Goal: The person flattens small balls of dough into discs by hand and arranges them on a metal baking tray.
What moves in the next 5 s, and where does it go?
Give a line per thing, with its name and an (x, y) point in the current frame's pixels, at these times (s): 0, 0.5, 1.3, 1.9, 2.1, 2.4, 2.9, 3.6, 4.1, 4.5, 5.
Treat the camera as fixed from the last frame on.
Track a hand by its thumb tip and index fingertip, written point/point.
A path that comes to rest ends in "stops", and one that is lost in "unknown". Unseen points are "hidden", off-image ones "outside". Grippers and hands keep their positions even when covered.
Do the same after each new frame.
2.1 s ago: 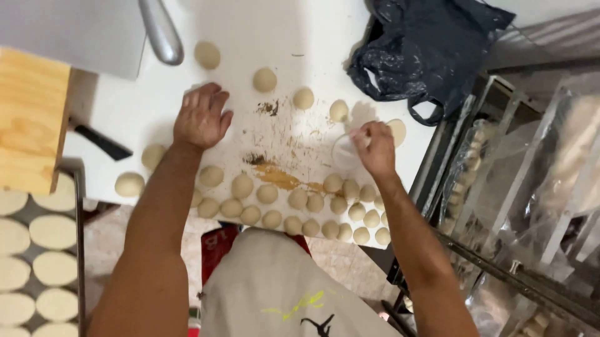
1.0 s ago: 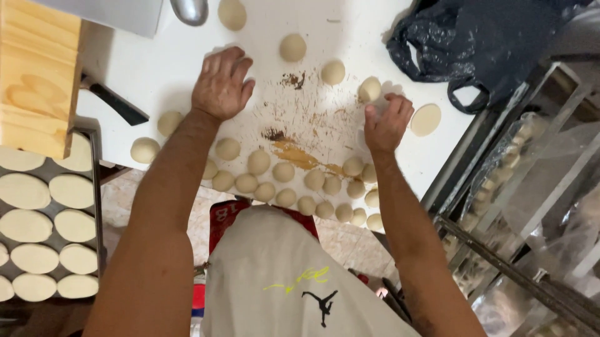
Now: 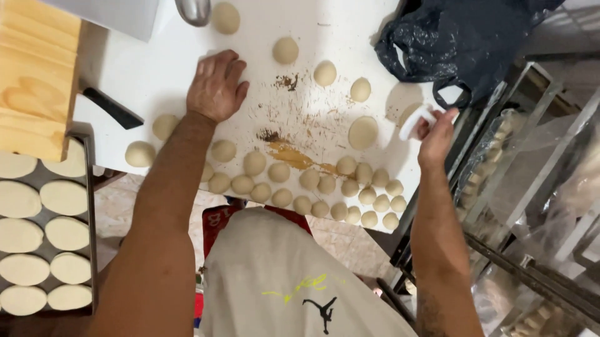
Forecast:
white plastic dough press: (414, 123) (357, 84) (363, 68) (357, 71) (353, 69) (356, 58) (422, 57) (324, 69) (317, 67) hidden hidden
right hand: (446, 114)/(425, 119) (338, 92)/(357, 90) (343, 62)/(358, 57) (340, 59)/(355, 66) (335, 62)/(354, 69) (343, 60)/(356, 70) (442, 39)/(425, 47) (315, 76)/(324, 63) (295, 41)/(319, 15) stops

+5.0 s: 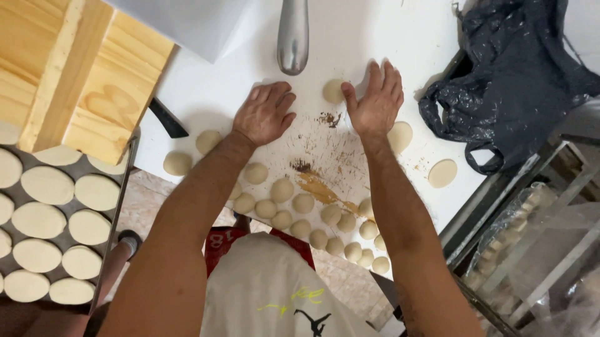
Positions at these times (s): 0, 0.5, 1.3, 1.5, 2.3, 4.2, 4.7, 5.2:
white plastic dough press: hidden hidden (451, 53) (347, 86) (335, 87) (322, 77) (314, 75) (311, 76)
right hand: (347, 84)/(374, 63) (344, 85)/(370, 67) (464, 39)/(444, 43) (340, 79)/(347, 67) (351, 48)/(351, 49) (308, 58)/(321, 41) (290, 73)/(311, 34) (288, 68)/(313, 46)

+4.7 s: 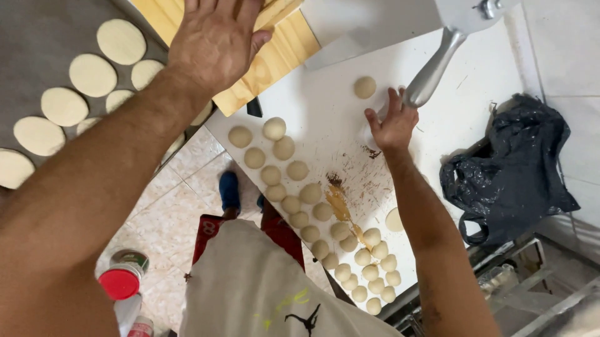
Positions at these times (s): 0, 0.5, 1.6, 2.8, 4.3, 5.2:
white plastic dough press: (384, 119) (382, 119) (358, 71) hidden (444, 112) (444, 112)
round piece of dough: (365, 87) (365, 87) hidden hidden (362, 81) (310, 144)
left hand: (269, 32)/outside (273, 31)/(240, 38) unknown
right hand: (369, 110)/(392, 89) (368, 106)/(389, 97) (347, 82)/(360, 80) (344, 52)/(359, 56) (379, 72)/(382, 54) (319, 140)/(317, 134)

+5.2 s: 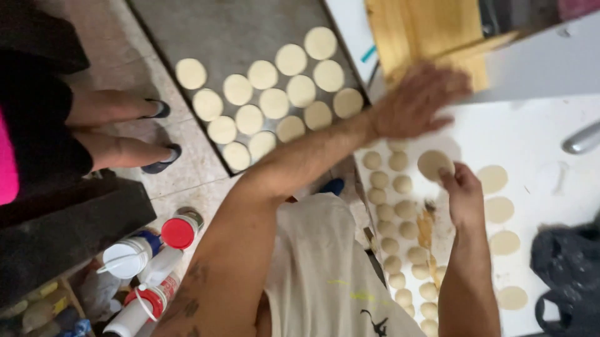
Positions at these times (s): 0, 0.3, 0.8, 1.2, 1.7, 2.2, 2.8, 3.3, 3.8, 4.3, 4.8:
round piece of dough: (498, 209) (498, 209) (498, 209) (498, 209) (498, 209) (498, 209) (498, 209) (494, 207) (490, 206) (494, 213) (487, 229)
round piece of dough: (491, 179) (491, 179) (491, 179) (491, 179) (491, 179) (491, 179) (491, 181) (509, 196) (404, 202) (279, 110) (256, 51)
round piece of dough: (435, 166) (331, 169) (239, 66) (227, 63) stops
left hand: (451, 111)/(463, 80) (334, 166)/(338, 153) (245, 63)/(246, 58) (234, 60)/(239, 55) (238, 57)/(243, 45) (261, 119)/(262, 98) (323, 180)/(333, 158) (456, 215)/(467, 177) (398, 204)/(402, 192) (279, 111)/(275, 100) (255, 48)/(260, 38)
right hand: (443, 165)/(441, 161) (344, 176)/(341, 168) (366, 182)/(365, 174) (380, 218)/(379, 210) (392, 233)/(389, 226) (491, 206)/(502, 200) (496, 180)/(503, 178) (501, 198)/(499, 192) (504, 210)/(510, 203) (505, 211)/(504, 212) (496, 231)/(505, 237)

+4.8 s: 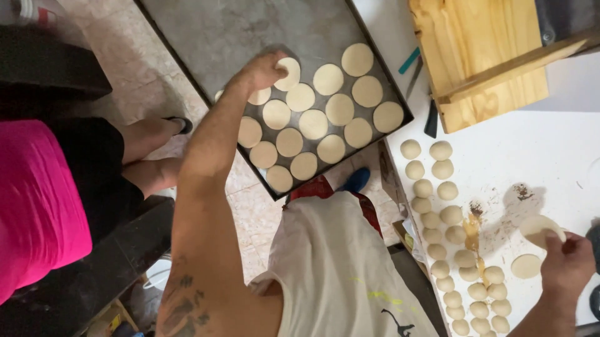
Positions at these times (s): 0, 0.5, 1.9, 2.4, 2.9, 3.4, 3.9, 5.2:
round piece of dough: (559, 242) (559, 242) (559, 242) (543, 228) (548, 232) (407, 191) (351, 34) (353, 25)
round piece of dough: (542, 231) (427, 193) (321, 49) stops
left hand: (285, 70)/(288, 57) (337, 110)/(339, 92) (323, 85)/(325, 64) (379, 208)/(385, 194) (469, 239)/(480, 220) (409, 184)/(411, 171) (355, 27)/(359, 20) (433, 218)/(452, 203)
right hand: (551, 233)/(561, 238) (438, 196)/(441, 190) (512, 260)/(516, 257) (545, 228)/(558, 228) (547, 236)/(550, 229) (462, 239)/(460, 219) (449, 261)/(448, 249) (530, 258)/(533, 251)

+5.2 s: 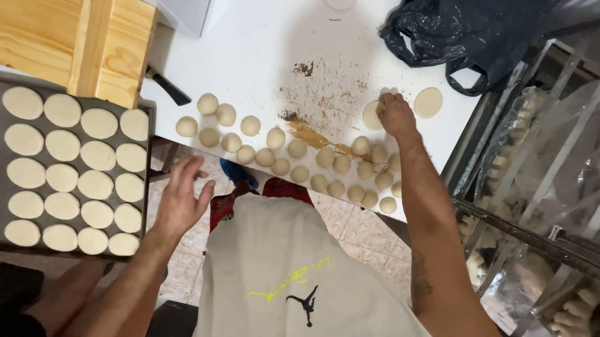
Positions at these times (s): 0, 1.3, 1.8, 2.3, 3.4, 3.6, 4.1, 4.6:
round piece of dough: (428, 102) (423, 91) (382, 112) (310, 140) (128, 201) (36, 238) outside (1, 189)
round piece of dough: (374, 115) (223, 175) (36, 202) outside outside stops
left hand: (212, 180)/(203, 159) (221, 172)/(220, 162) (32, 197)/(30, 197) outside/(5, 210) (61, 221)/(60, 194) (99, 224)/(106, 197) (13, 187)/(9, 177) (8, 185)/(15, 167)
right hand: (382, 108)/(383, 99) (428, 89)/(435, 86) (391, 104)/(395, 99) (323, 127)/(328, 119) (171, 188)/(172, 177) (94, 220)/(89, 203) (154, 190)/(154, 177) (185, 191)/(188, 181)

